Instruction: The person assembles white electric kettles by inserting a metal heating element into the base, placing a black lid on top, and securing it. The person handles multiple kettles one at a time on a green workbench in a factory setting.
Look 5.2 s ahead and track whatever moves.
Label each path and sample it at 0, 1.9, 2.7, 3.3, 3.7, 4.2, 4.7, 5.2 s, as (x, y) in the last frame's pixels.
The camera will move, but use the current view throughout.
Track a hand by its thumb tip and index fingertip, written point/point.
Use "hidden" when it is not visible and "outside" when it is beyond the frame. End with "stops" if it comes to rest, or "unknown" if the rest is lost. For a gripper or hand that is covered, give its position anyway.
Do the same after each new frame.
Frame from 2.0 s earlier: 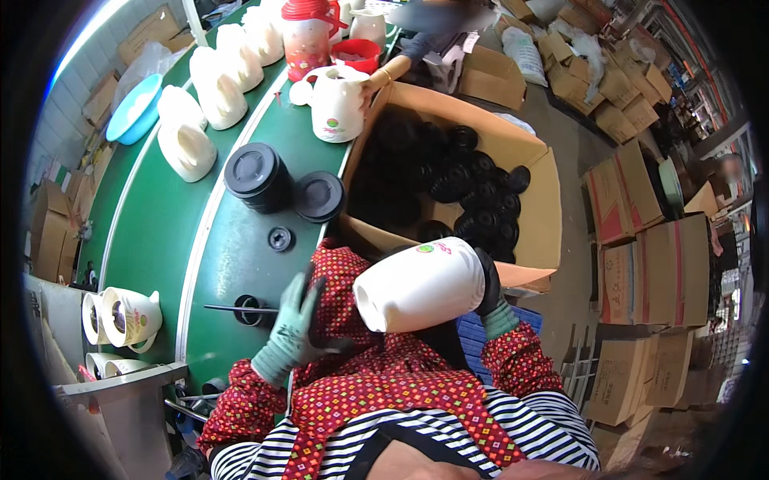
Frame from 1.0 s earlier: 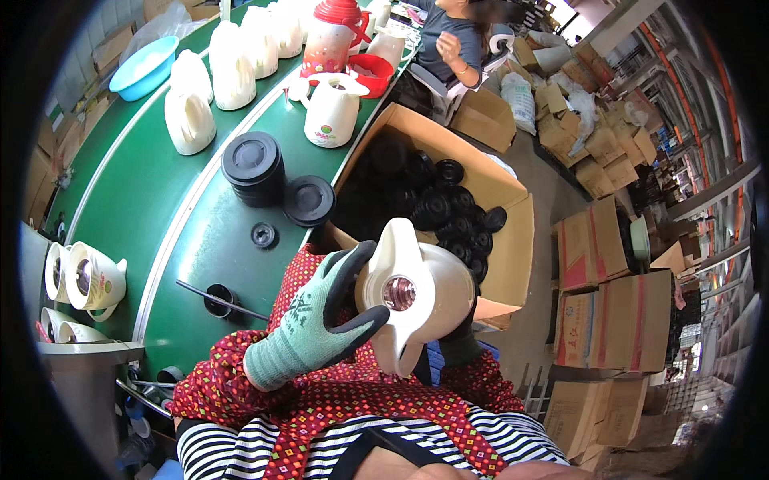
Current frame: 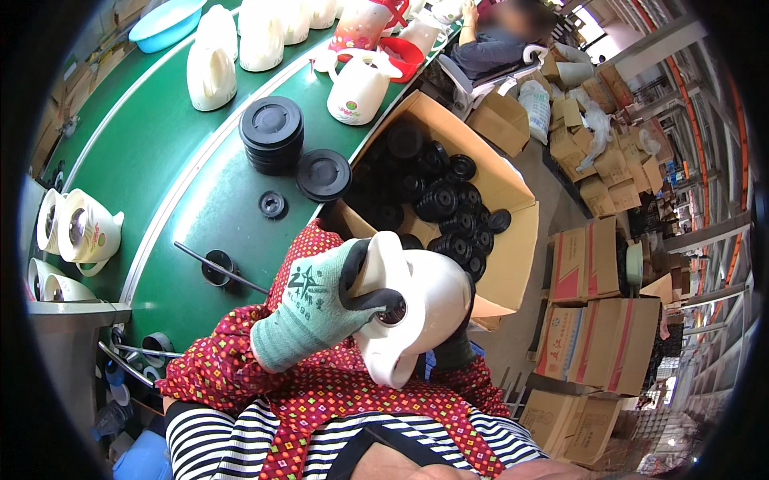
white kettle with printed logo: (415, 302) (357, 286) (378, 289) (375, 312) (394, 277) (387, 290) (381, 300) (376, 309)
metal socket wrench with rod handle: (219, 268) (219, 268) (219, 268) (216, 271) (305, 220) (406, 223) (409, 225) (389, 255)
black round base cap: hidden (443, 294) (423, 261) (379, 264) (392, 251) (394, 247) (386, 266) (377, 288)
left hand: (389, 301)/(375, 246) (260, 262)/(287, 244) (356, 356)/(329, 289) (200, 294)/(205, 249) (270, 261)/(278, 207) (436, 276)/(460, 251) (495, 276)/(486, 245) (384, 235)/(386, 192)
right hand: (456, 285)/(427, 257) (414, 360)/(444, 250) (422, 231)/(407, 233) (383, 289)/(383, 264) (388, 249)/(382, 199) (366, 223)/(366, 227) (354, 230)/(359, 238) (388, 252)/(381, 228)

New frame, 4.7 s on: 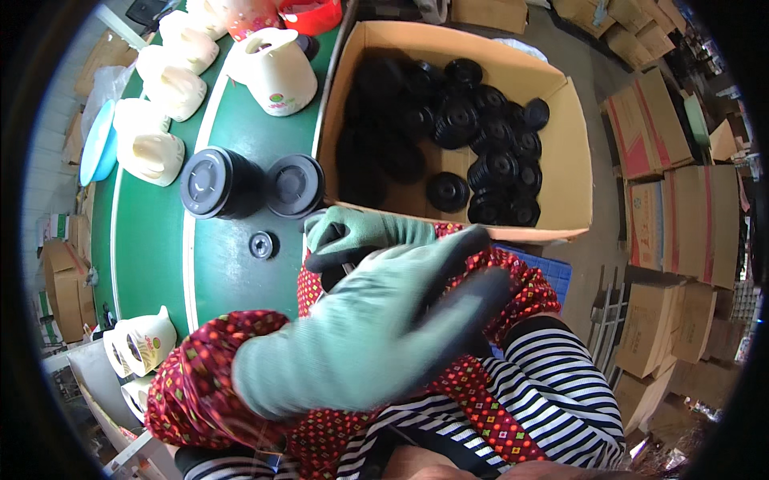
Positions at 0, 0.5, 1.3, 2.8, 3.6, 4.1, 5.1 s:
white kettle with printed logo: (366, 349) (375, 347) (375, 346) (177, 298) (193, 296) (163, 274) (141, 203)
white kettle with printed logo: (144, 341) (144, 341) (144, 341) (144, 341) (144, 341) (144, 341) (156, 314)
metal socket wrench with rod handle: (348, 266) (359, 290) (268, 283) hidden (252, 332) stops
black round base cap: (374, 290) (372, 320) (369, 295) hidden hidden hidden hidden
left hand: (484, 321)/(475, 247) (340, 275)/(324, 213) (256, 303)/(251, 305) (240, 320)/(215, 310) (182, 278)/(175, 270) (147, 293)/(123, 280) (190, 358)/(167, 346)
right hand: (315, 272)/(332, 270) (372, 270)/(356, 241) (392, 346)/(383, 292) (186, 301)/(185, 245) (185, 274)/(187, 261) (186, 264)/(192, 243) (162, 324)/(157, 290)

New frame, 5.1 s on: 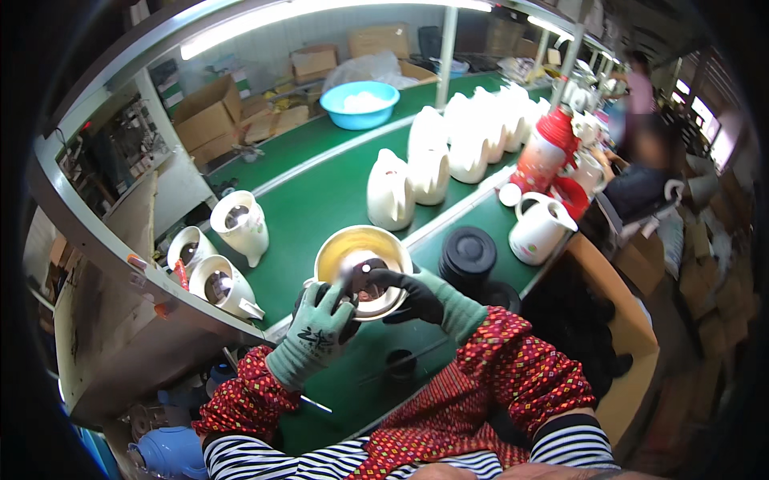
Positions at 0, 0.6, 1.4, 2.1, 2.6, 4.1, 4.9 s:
white kettle with printed logo: (363, 274) (440, 398) (407, 364) (458, 413) (467, 408) (473, 401) (509, 405)
black round base cap: (501, 298) (501, 298) (501, 313) (520, 407) (522, 401) (549, 409) hidden
left hand: (346, 327)/(351, 301) (460, 380)/(475, 365) (416, 359)/(414, 331) (453, 416)/(463, 376) (430, 375)/(428, 357) (455, 385)/(462, 361) (469, 414)/(517, 367)
right hand: (380, 290)/(378, 262) (488, 402)/(469, 375) (516, 306)/(504, 291) (506, 442)/(531, 375) (534, 375)/(510, 362) (522, 443)/(551, 389) (501, 437)/(514, 397)

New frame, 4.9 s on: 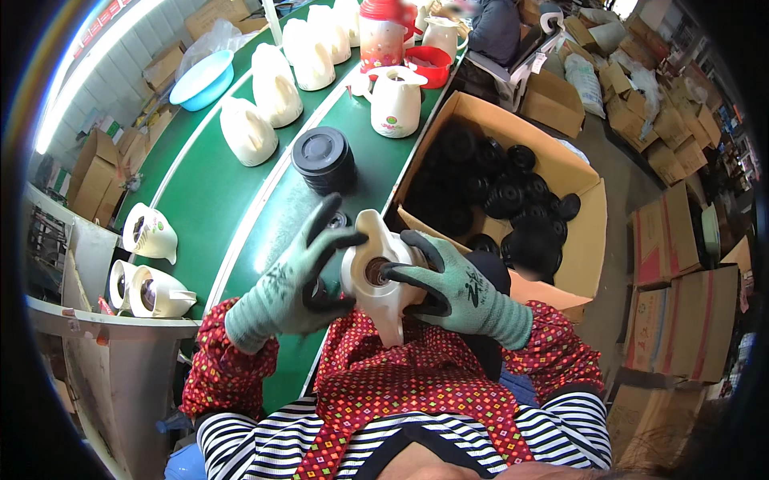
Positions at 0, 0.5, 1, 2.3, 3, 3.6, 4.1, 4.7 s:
white kettle with printed logo: (382, 276) (390, 279) (425, 284) (452, 265) (457, 276) (438, 241) (438, 241) (433, 298)
metal socket wrench with rod handle: (301, 284) (301, 284) (301, 284) (439, 246) (441, 244) (426, 246) (431, 235) (435, 252)
black round base cap: hidden hidden hidden (457, 247) (464, 259) (438, 220) (438, 220) (435, 286)
left hand: (349, 301)/(364, 230) (384, 326)/(395, 282) (402, 352)/(429, 339) (426, 237)/(444, 207) (457, 237)/(443, 206) (417, 213)/(419, 201) (427, 207)/(438, 193) (422, 253)/(445, 218)
right hand: (410, 316)/(386, 265) (411, 318)/(389, 283) (447, 211)/(440, 223) (427, 221)/(426, 230) (442, 237)/(434, 230) (448, 263)/(445, 216) (435, 271)/(439, 230) (399, 230)/(385, 226)

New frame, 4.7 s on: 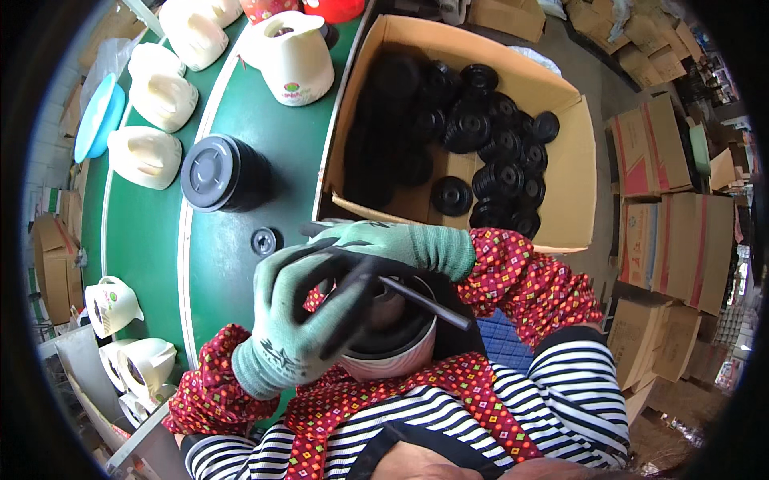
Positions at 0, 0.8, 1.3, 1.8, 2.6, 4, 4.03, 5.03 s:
white kettle with printed logo: (390, 354) (388, 336) (370, 349) (305, 266) (128, 207) (130, 196) stops
white kettle with printed logo: (113, 306) (113, 306) (113, 306) (113, 306) (113, 306) (288, 244) (291, 249) (266, 288)
metal socket wrench with rod handle: (379, 300) (380, 278) (261, 294) (242, 326) stops
black round base cap: (390, 330) (386, 311) (379, 295) hidden hidden hidden hidden hidden
left hand: (359, 319)/(377, 274) (312, 306)/(323, 271) (242, 329)/(264, 334) (290, 380)/(255, 341) (139, 214)/(141, 217) (203, 363)/(169, 343) (206, 349)/(177, 326) (219, 330)/(215, 304)
right hand: (327, 273)/(310, 266) (376, 242)/(366, 227) (402, 342)/(383, 295) (321, 196)/(301, 206) (282, 279)/(270, 265) (266, 285)/(262, 254) (282, 289)/(272, 254) (219, 207)/(198, 152)

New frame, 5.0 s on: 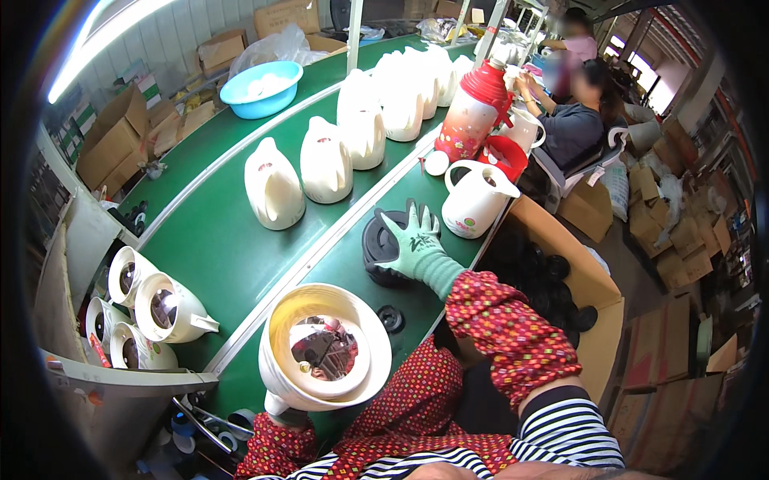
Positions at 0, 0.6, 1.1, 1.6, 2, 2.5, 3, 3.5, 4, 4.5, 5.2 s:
white kettle with printed logo: (322, 350) (357, 368) (382, 384) (371, 373) (380, 380) (380, 389) (367, 363) (375, 384) (373, 365) (374, 388) (383, 375)
black round base cap: (387, 238) (431, 361) (499, 421) (498, 410) (504, 412) (504, 438) (502, 417) (510, 437) (507, 415) (511, 444) (516, 405)
left hand: (306, 364)/(307, 339) (350, 381)/(352, 347) (391, 400)/(397, 367) (347, 377)/(376, 351) (372, 373)/(414, 360) (428, 411)/(440, 380) (372, 390)/(386, 352) (407, 416)/(418, 386) (399, 399)/(398, 353) (411, 410)/(414, 371) (405, 418)/(397, 372)
right hand: (375, 270)/(383, 215) (437, 401)/(439, 311) (483, 451)/(501, 383) (521, 402)/(497, 355) (498, 411)/(498, 363) (473, 467)/(504, 401) (522, 416)/(500, 364) (470, 458)/(504, 394) (504, 414)/(506, 353) (495, 450)/(514, 394) (517, 391)/(499, 355)

